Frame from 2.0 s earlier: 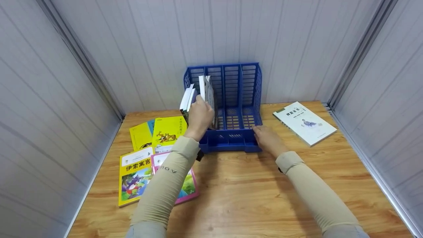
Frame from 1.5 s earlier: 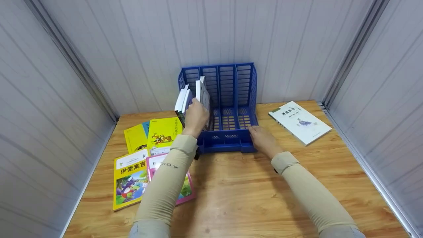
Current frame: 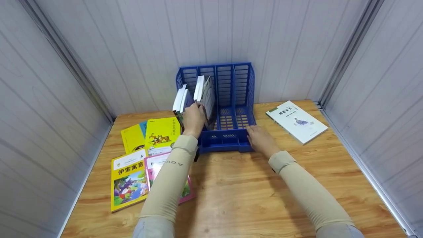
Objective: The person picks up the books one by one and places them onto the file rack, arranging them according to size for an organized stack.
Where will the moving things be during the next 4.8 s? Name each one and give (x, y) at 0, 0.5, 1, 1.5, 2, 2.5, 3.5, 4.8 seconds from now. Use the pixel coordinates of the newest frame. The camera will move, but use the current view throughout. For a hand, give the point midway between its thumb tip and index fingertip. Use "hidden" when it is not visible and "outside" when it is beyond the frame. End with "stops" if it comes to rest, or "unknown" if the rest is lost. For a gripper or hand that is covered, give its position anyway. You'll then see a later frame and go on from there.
white book with seated figure on cover: (297, 122) (297, 122) (297, 122) (297, 121) (297, 122) (296, 132) (296, 139) (283, 122)
left hand: (199, 105) (203, 118) (211, 130) (210, 132) (210, 132) (210, 132) (210, 131) (215, 129)
right hand: (245, 130) (253, 124) (283, 122) (295, 141) (296, 144) (297, 155) (297, 161) (297, 133)

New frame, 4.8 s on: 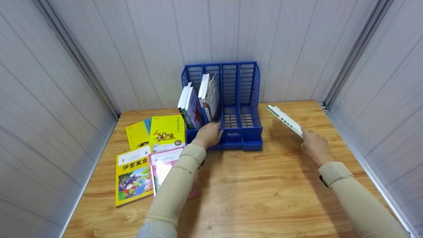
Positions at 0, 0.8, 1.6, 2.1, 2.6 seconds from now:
white book with seated figure on cover: (288, 122) (260, 115) (242, 119) (228, 107) (209, 98)
left hand: (219, 127) (224, 107) (220, 106) (205, 95) (191, 87)
right hand: (301, 133) (279, 123) (260, 124) (259, 120) (251, 128)

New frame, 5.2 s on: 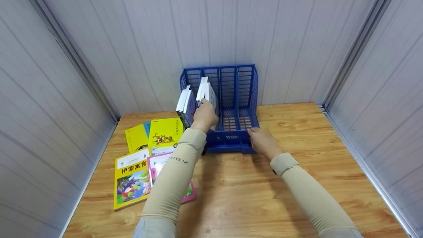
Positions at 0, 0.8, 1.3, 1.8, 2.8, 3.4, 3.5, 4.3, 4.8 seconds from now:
left hand: (207, 108) (206, 99) (197, 105) (181, 116) (165, 159) (164, 164) (163, 163) (164, 158) (166, 155)

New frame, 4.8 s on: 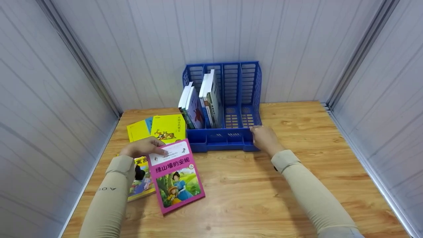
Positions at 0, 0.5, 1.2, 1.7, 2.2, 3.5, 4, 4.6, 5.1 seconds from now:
pink illustrated book: (174, 175) (185, 158) (200, 134) (205, 129) (215, 124) (234, 125) (236, 105) (249, 100) (247, 98)
left hand: (168, 151) (170, 140) (175, 125) (181, 124) (193, 122) (214, 124) (205, 122) (203, 124) (206, 129)
right hand: (250, 130) (251, 131) (251, 131) (250, 122) (233, 130) (236, 124) (245, 116) (246, 109) (241, 106)

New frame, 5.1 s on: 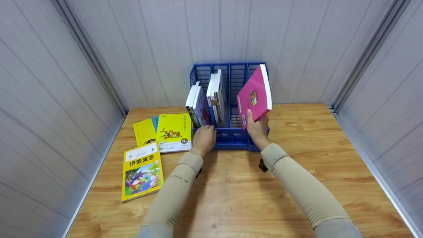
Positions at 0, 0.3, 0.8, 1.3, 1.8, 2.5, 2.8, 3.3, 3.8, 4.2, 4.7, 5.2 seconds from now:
pink illustrated book: (254, 98) (254, 98) (245, 97) (236, 100) (231, 103) (233, 105) stops
left hand: (212, 128) (210, 128) (210, 129) (210, 129) (210, 128) (210, 129) (212, 131) (212, 130) (188, 135) (166, 140) (144, 152) (137, 157)
right hand: (248, 107) (249, 105) (239, 106) (231, 110) (227, 109) (228, 117) (232, 114) (240, 113) (241, 120) (239, 127) (236, 136) (237, 142)

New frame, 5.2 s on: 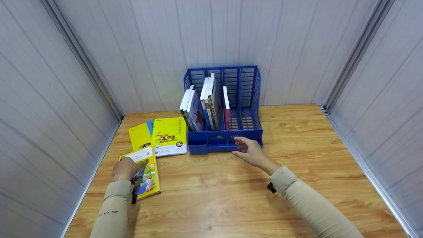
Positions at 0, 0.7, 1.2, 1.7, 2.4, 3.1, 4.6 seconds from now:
yellow book with colorful wolf picture: (139, 173) (139, 174) (143, 172) (152, 168) (164, 165) (179, 148) (205, 129)
left hand: (133, 162) (130, 163) (131, 161) (141, 149) (156, 142) (162, 129) (195, 128)
right hand: (231, 144) (227, 151) (222, 152) (218, 152) (212, 153) (205, 154) (206, 142)

